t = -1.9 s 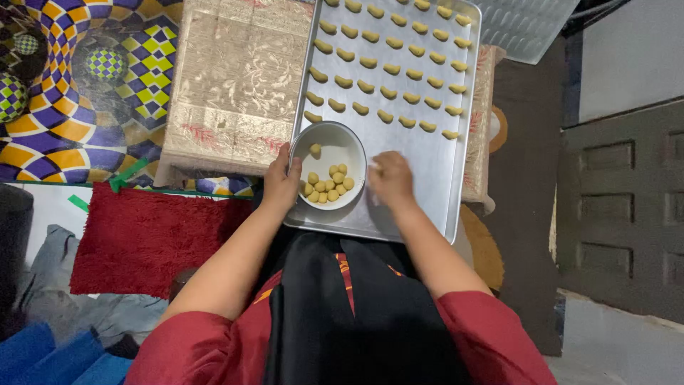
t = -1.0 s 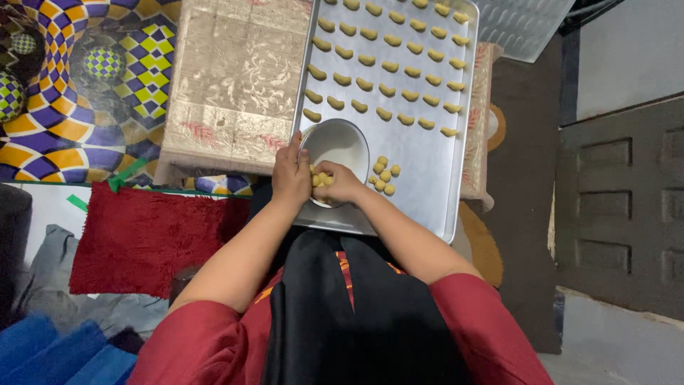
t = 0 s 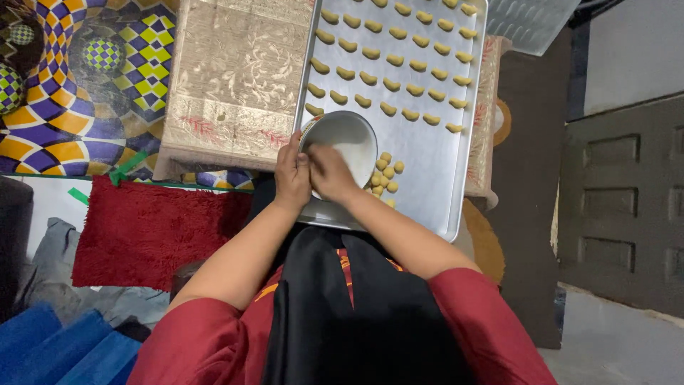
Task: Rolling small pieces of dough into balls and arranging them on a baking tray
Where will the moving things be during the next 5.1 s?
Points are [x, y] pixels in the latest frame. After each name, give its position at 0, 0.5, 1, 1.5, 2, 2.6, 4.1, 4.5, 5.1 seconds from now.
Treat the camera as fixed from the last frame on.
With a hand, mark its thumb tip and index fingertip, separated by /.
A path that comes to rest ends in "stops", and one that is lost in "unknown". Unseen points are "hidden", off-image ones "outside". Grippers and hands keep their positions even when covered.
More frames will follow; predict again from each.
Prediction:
round metal bowl: [340, 152] [340, 158] [343, 158] [247, 113] [232, 117] stops
yellow dough ball: hidden hidden hidden hidden [356, 146] [338, 119] [336, 123] stops
yellow dough ball: hidden hidden hidden hidden hidden hidden hidden [351, 172] [356, 124]
left hand: [301, 155]/[298, 130] [314, 162]/[308, 134] [316, 162]/[309, 135] [207, 128]/[213, 120] [202, 143]/[193, 139] [293, 158]/[284, 141] [317, 192]/[311, 169] stops
right hand: [305, 163]/[303, 152] [327, 188]/[339, 165] [318, 192]/[326, 179] [348, 180]/[355, 168] [350, 150]/[355, 137] [329, 125]/[334, 108] [333, 134]/[339, 116] [350, 186]/[347, 171] [350, 134]/[361, 111]

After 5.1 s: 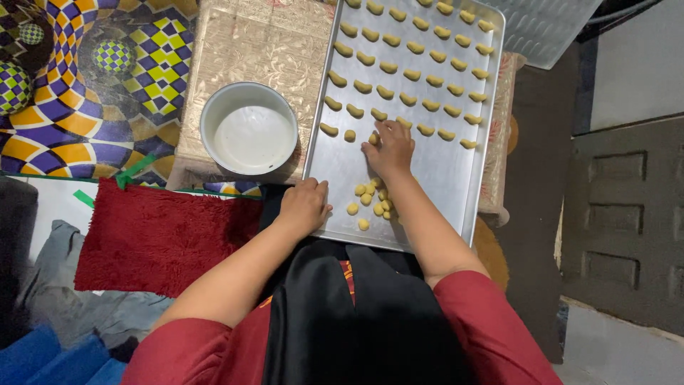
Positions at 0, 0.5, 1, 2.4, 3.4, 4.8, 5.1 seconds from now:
yellow dough ball: hidden hidden hidden hidden [430, 163] [447, 157] [447, 157]
left hand: [329, 208]/[324, 185] [328, 210]/[325, 186] [331, 208]/[330, 187] [328, 212]/[330, 193] [326, 210]/[330, 192] [328, 207]/[332, 190] [335, 205]/[337, 192]
right hand: [364, 147]/[376, 124] [349, 150]/[356, 125] [380, 167]/[390, 147] [401, 152]/[405, 145] [417, 166]/[435, 161] [417, 175]/[421, 168] [420, 185]/[422, 175]

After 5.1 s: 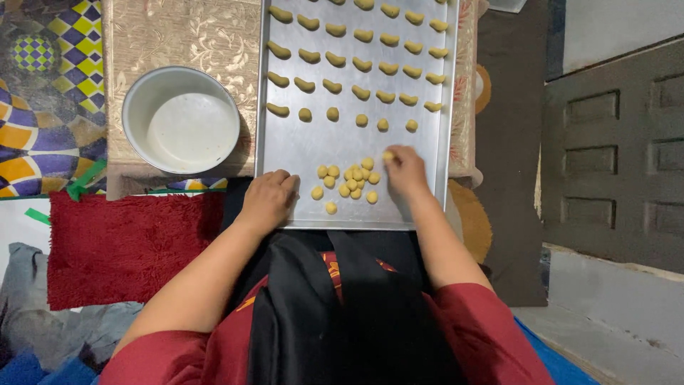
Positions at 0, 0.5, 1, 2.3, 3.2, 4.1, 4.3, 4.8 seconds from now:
yellow dough ball: [388, 156] [411, 141] [435, 126] stops
yellow dough ball: hidden hidden [364, 163] [273, 147] stops
yellow dough ball: hidden hidden hidden hidden [349, 170] [306, 152] stops
yellow dough ball: hidden hidden hidden hidden hidden [315, 174] [340, 183] [331, 148]
left hand: [296, 194]/[297, 180] [294, 191]/[297, 182] [287, 187]/[295, 176] [286, 190]/[287, 165] [286, 192]/[289, 170] stops
right hand: [386, 159]/[388, 149] [425, 133]/[432, 128] [360, 166]/[363, 155] [348, 166]/[347, 160] [351, 180]/[349, 168] [313, 182]/[318, 171] [339, 188]/[344, 181] [329, 157]/[333, 140]

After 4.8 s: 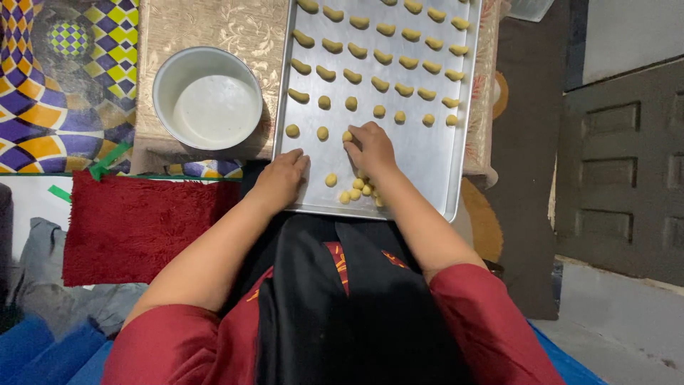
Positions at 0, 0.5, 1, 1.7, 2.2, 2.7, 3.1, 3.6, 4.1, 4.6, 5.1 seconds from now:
yellow dough ball: hidden hidden hidden [377, 170] [376, 147] stops
yellow dough ball: hidden hidden hidden hidden hidden hidden hidden hidden hidden [387, 199] [420, 183]
left hand: [300, 180]/[307, 157] [310, 180]/[315, 156] [337, 192]/[340, 171] [347, 175]/[348, 165] [359, 166]/[354, 158] [362, 184]/[358, 164] [358, 188]/[356, 175] [370, 164]/[368, 162] [369, 185]/[361, 164] [374, 200]/[378, 171] [370, 197]/[371, 188]
right hand: [345, 145]/[349, 129] [376, 188]/[374, 175] [377, 144]/[379, 137] [376, 177]/[376, 165] [355, 175]/[359, 151] [390, 153]/[397, 141] [366, 186]/[364, 177] [416, 156]/[422, 146] [443, 167]/[448, 150] [383, 207]/[382, 188] [416, 188]/[421, 176]

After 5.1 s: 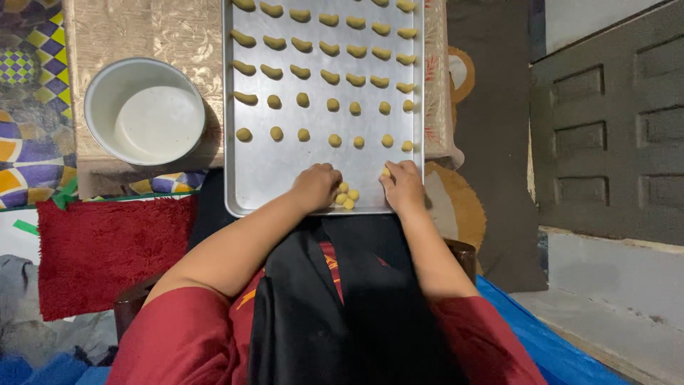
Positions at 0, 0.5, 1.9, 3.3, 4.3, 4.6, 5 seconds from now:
yellow dough ball: hidden [367, 190] [405, 170] stops
yellow dough ball: hidden hidden hidden [273, 203] [298, 202] [305, 202] [324, 199]
left hand: [336, 191]/[337, 182] [329, 199]/[336, 189] [310, 196]/[309, 182] [267, 197]/[260, 181] [281, 202]/[278, 194] [309, 207]/[306, 198] [321, 196]/[323, 184]
right hand: [382, 177]/[386, 164] [363, 199]/[366, 188] [331, 178]/[333, 175] [274, 185]/[276, 175] [297, 192]/[298, 191] [329, 197]/[327, 191] [342, 195]/[341, 180]

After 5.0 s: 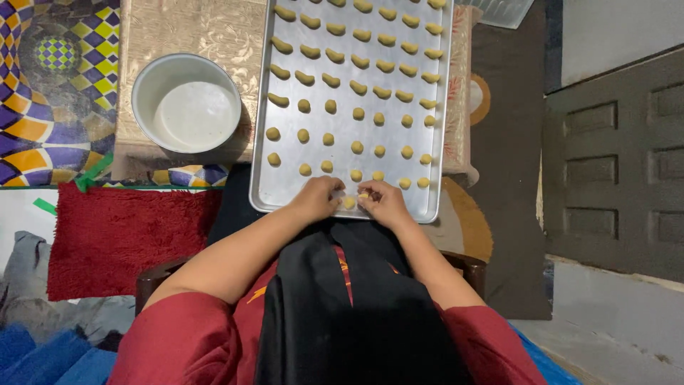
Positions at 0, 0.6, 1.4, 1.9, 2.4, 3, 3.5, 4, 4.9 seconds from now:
metal baking tray: [359, 81] [359, 81] [359, 81] [359, 81] [359, 81] [359, 81] [359, 81] [359, 81] [354, 61]
left hand: [340, 199]/[343, 188] [323, 179]/[330, 175] [303, 183]/[307, 169] [296, 172]/[292, 152] [297, 178]/[297, 172] [288, 158]/[287, 150] [283, 152]/[279, 144] [269, 153]/[251, 140] [262, 135]/[253, 124]
right hand: [359, 200]/[360, 185] [353, 197]/[350, 189] [339, 166]/[342, 163] [387, 177]/[386, 174] [330, 122]/[331, 97] [356, 122]/[359, 110] [366, 125]/[372, 119] [428, 142]/[435, 146] [439, 116]/[437, 126]

